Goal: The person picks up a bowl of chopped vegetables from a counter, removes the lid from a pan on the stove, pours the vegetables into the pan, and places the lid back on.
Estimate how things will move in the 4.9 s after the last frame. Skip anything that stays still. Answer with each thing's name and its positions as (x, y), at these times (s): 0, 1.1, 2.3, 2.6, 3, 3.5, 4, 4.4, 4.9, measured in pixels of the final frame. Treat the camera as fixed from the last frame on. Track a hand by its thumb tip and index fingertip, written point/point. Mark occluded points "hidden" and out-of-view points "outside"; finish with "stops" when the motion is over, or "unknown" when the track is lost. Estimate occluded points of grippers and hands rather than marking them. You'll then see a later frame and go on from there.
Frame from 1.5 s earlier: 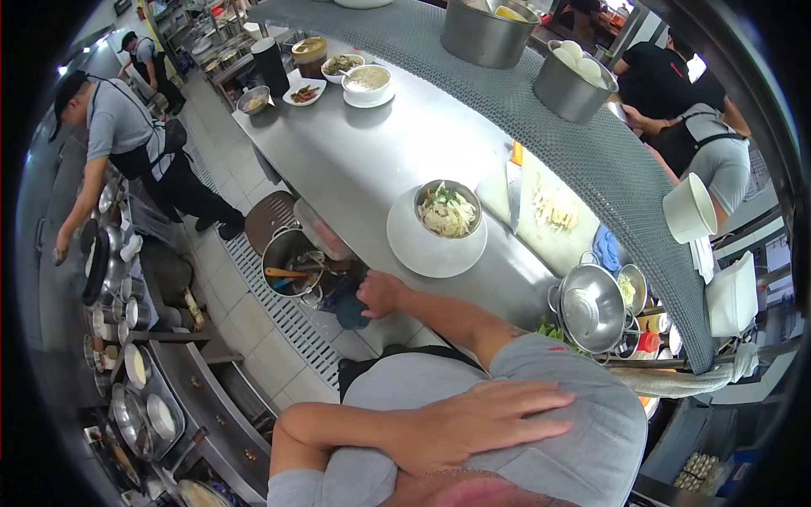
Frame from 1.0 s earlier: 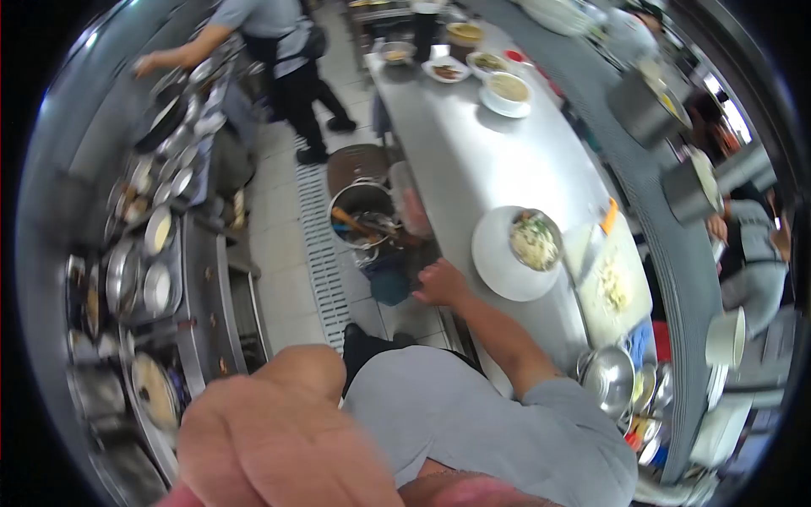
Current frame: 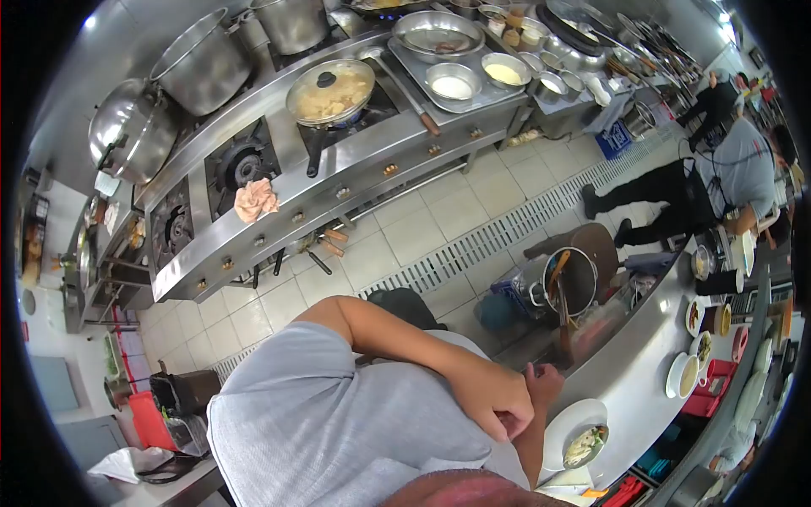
glass pan lid with black knob: (329, 90) (331, 92) (256, 91) (299, 90) (327, 93) (329, 94) (334, 97) stops
left hand: (500, 440)/(503, 430) (320, 80)/(319, 72) (249, 76)/(244, 71) (287, 77)/(284, 71) (318, 78)/(316, 71) (322, 80)/(319, 71) (331, 84)/(326, 75) (339, 61)/(335, 51) (414, 288)/(434, 281)
right hand: (531, 367)/(540, 369) (416, 387)/(418, 392) (428, 346)/(434, 352) (424, 347)/(431, 353) (419, 382)/(419, 385) (408, 363)/(412, 368) (398, 370)/(401, 379) (414, 370)/(419, 378) (521, 395)/(528, 397)

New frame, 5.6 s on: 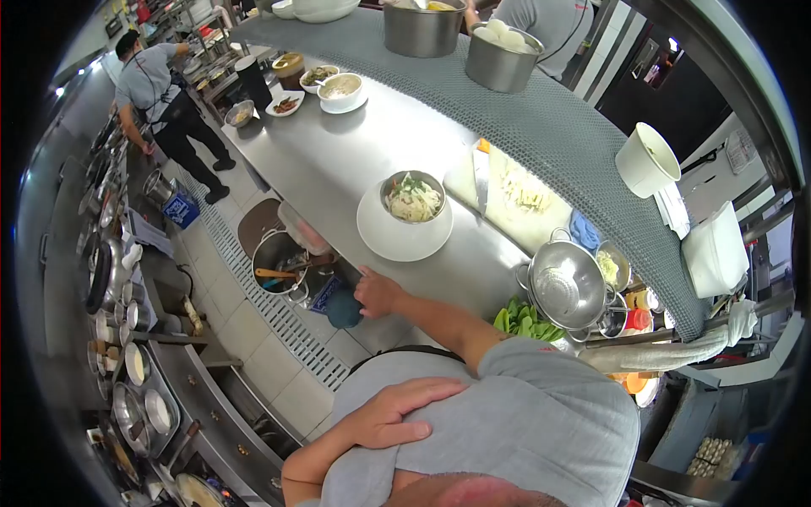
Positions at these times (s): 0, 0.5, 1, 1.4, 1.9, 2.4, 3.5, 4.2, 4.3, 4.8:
wire frying skimmer: hidden hidden hidden hidden (121, 458) (121, 458) (121, 458) (113, 453) (112, 454) (106, 453)
left hand: (432, 430)/(458, 388) (440, 392)/(455, 371) (440, 401)/(456, 383) (431, 392)/(436, 385) (418, 408)/(424, 399) (400, 409)/(405, 399) (370, 486)/(381, 485) (334, 436)/(338, 438) (330, 430)/(334, 432) (323, 434)/(329, 436)
right hand: (365, 313)/(368, 300) (366, 311)/(368, 299) (367, 311)/(369, 300) (363, 312)/(364, 299) (357, 316)/(358, 304) (359, 315)/(359, 303) (116, 407)/(120, 407) (98, 432)/(106, 435) (101, 433)/(106, 435) (96, 427)/(96, 427)

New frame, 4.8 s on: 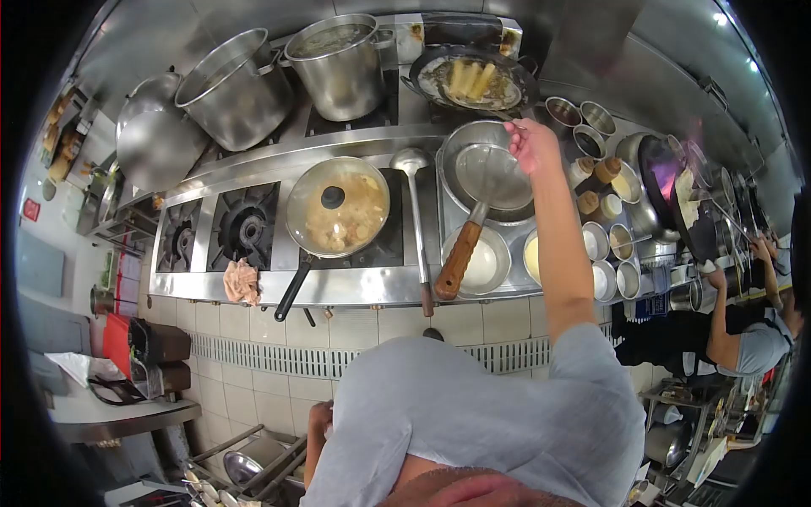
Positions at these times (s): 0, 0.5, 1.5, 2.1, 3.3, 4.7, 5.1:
wire frying skimmer: (474, 84) (472, 85) (458, 95) hidden hidden hidden hidden
left hand: (338, 409)/(334, 404) (338, 408)/(340, 405) (307, 367)/(303, 369) (326, 357)/(324, 355) (305, 398)/(304, 394) (291, 385)/(282, 387) (293, 383)/(288, 382)
right hand: (517, 120)/(517, 122) (521, 117)/(519, 120) (543, 342)/(524, 340) outside outside stops

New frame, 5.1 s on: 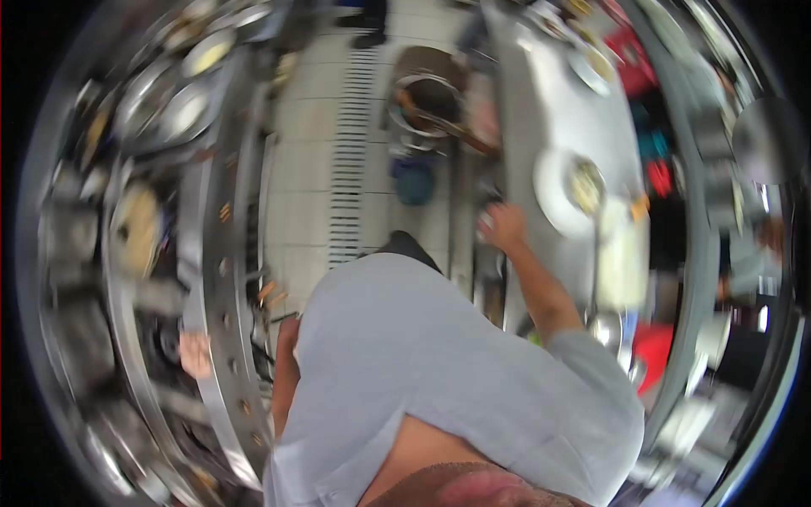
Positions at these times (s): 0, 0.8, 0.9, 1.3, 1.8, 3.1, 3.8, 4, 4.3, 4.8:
glass pan lid with black knob: (136, 229) (136, 229) (136, 229) (136, 229) (138, 223) (91, 308) (150, 410) (147, 409) (145, 405) (138, 395)
small steel bowl for chopped vegetables: (585, 186) (588, 189) (587, 188) (590, 187) (495, 135) (165, 157) (129, 226) (128, 229) (125, 225) (114, 223)
left hand: (306, 316)/(306, 323) (253, 252)/(257, 256) (240, 248)/(244, 252) (159, 246)/(159, 250) (122, 233)/(113, 233) (71, 327)/(65, 328) (128, 426)/(124, 428) (127, 425)/(123, 428) (123, 420)/(120, 424) (117, 414)/(112, 416)
right hand: (482, 221)/(491, 214) (582, 203)/(575, 206) (584, 206)/(578, 209) (588, 207)/(584, 204) (505, 167)/(506, 170) (173, 154)/(176, 155) (127, 209)/(130, 203) (126, 210)/(129, 204) (123, 207)/(125, 201) (116, 205)/(117, 200)

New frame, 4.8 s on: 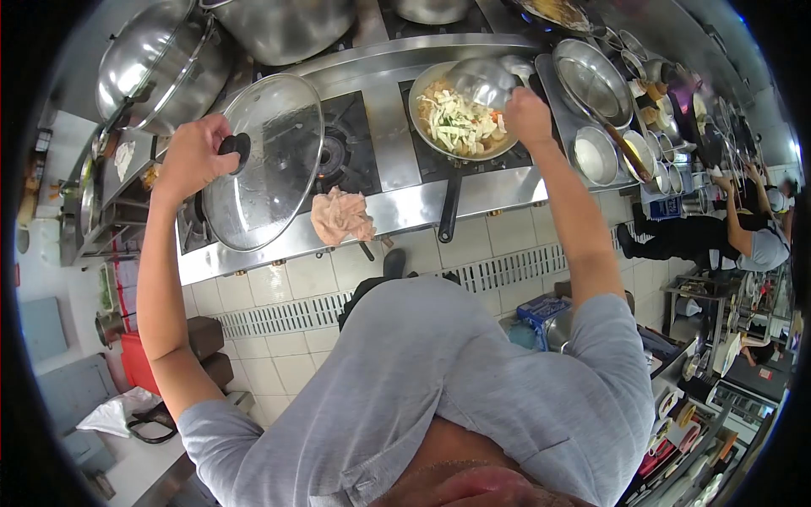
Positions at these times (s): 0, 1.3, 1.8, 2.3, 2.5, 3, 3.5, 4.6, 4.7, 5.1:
glass pan lid with black knob: (262, 161) (318, 138) (394, 104) (473, 112) stops
small steel bowl for chopped vegetables: (483, 85) (485, 96) (573, 144) (565, 318) (566, 330) (569, 332) (565, 336) outside outside outside
left hand: (230, 157)/(219, 142) (284, 128)/(276, 106) (386, 84)/(377, 65) (478, 100)/(475, 83) (483, 103)/(480, 85) (482, 103)/(478, 85) (483, 102)/(478, 83) (571, 309)/(575, 304) (571, 342)/(573, 337) (564, 421)/(566, 414)
right hand: (515, 98)/(518, 97) (512, 123)/(518, 126) (574, 181)/(572, 183) (553, 341)/(553, 341) (552, 352)/(552, 354) (554, 355)/(553, 357) (551, 359)/(551, 363) outside outside outside

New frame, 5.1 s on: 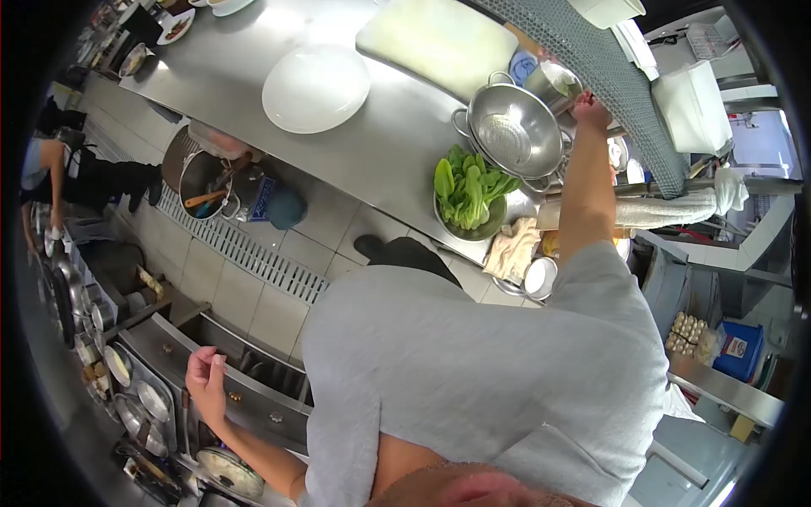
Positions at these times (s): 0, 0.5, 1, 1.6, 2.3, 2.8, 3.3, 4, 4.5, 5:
small steel bowl for chopped vegetables: (555, 86) (568, 98) hidden hidden hidden hidden hidden hidden hidden hidden
white oval plate: (316, 89) (316, 89) (316, 89) (316, 89) (283, 90) (268, 89) stops
left hand: (216, 357)/(213, 352) (219, 343)/(216, 338) (251, 367)/(251, 365) (372, 400)/(385, 401) (318, 373)/(323, 369) (337, 344)/(344, 346) (312, 320)/(313, 315) (243, 346)/(238, 335) (255, 392)/(238, 369) (255, 430)/(244, 407)
right hand: (607, 96)/(599, 91) (606, 97)/(598, 91) (291, 286)/(297, 278) (248, 208)/(248, 199) (256, 134)/(245, 122) (255, 195)/(250, 187) (258, 199)/(254, 189) (254, 197)/(252, 187) (254, 188)/(251, 182) (290, 212)/(287, 195)

